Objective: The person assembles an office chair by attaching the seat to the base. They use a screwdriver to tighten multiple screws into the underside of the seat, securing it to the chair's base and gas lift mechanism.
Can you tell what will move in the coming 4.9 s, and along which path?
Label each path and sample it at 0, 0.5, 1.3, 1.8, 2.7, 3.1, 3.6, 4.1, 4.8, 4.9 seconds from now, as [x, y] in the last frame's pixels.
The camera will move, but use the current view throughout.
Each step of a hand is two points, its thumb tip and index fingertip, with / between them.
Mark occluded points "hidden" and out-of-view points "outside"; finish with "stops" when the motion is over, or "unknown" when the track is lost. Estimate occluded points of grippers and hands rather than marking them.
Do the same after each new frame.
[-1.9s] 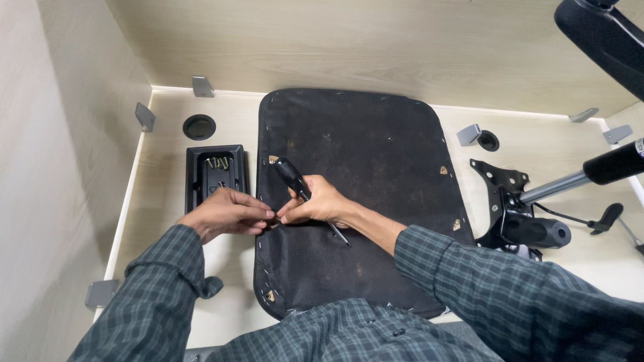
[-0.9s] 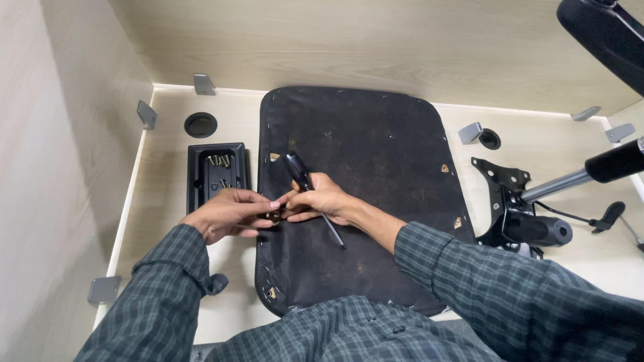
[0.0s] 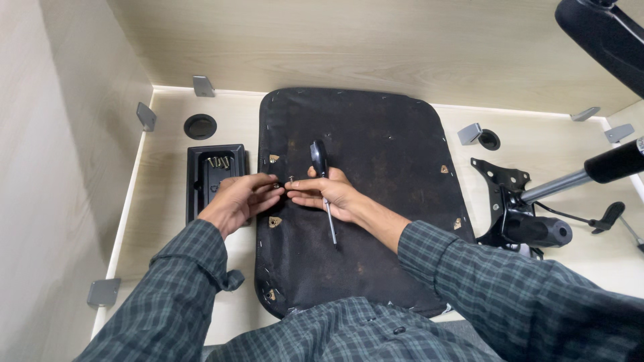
black-handled screwdriver: [324, 189] [321, 188] [319, 193] [312, 196] [311, 186] [313, 191] [315, 194] [324, 182] [301, 175] [301, 175]
small metal screw: [291, 181] [288, 186] [283, 195] [279, 193] [277, 212] [273, 211] [269, 215] [275, 217] stops
small metal screw: [277, 186] [255, 186] [221, 185] hidden hidden hidden hidden hidden hidden hidden
left hand: [269, 177]/[275, 179] [289, 179]/[291, 182] [236, 180]/[225, 177] [279, 198]/[280, 191] [271, 211]/[273, 204] [271, 211]/[270, 202] [274, 220]/[269, 213] [277, 222]/[273, 214] stops
right hand: [297, 181]/[311, 176] [293, 185]/[303, 178] [287, 194]/[306, 184] [285, 194]/[297, 187] [301, 157]/[305, 184] [305, 184]/[309, 182] [307, 186]/[311, 187] [323, 164]/[324, 171] [287, 181]/[290, 169] [286, 182]/[290, 170]

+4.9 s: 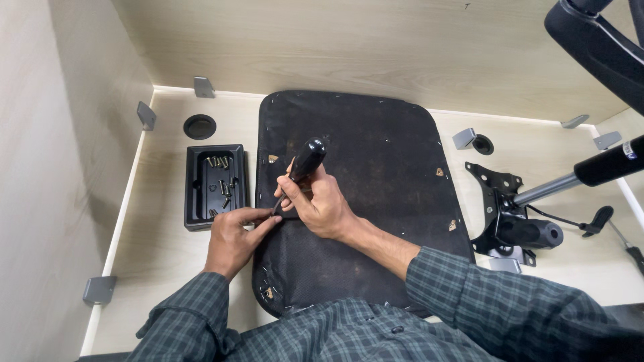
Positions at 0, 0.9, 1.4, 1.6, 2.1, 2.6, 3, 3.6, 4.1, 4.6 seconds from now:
black-handled screwdriver: [299, 175] [269, 185] [269, 173] [274, 176] [269, 176] [271, 177] [285, 190] [283, 181] [281, 183] [287, 171]
right hand: [283, 182]/[287, 170] [258, 199]/[270, 185] [268, 188]/[268, 180] [265, 193]/[271, 181] [265, 195]/[263, 182] [262, 201]/[268, 187] [264, 204]/[277, 193] [276, 196]/[269, 185] [268, 199]/[275, 188] [270, 188]/[273, 167]

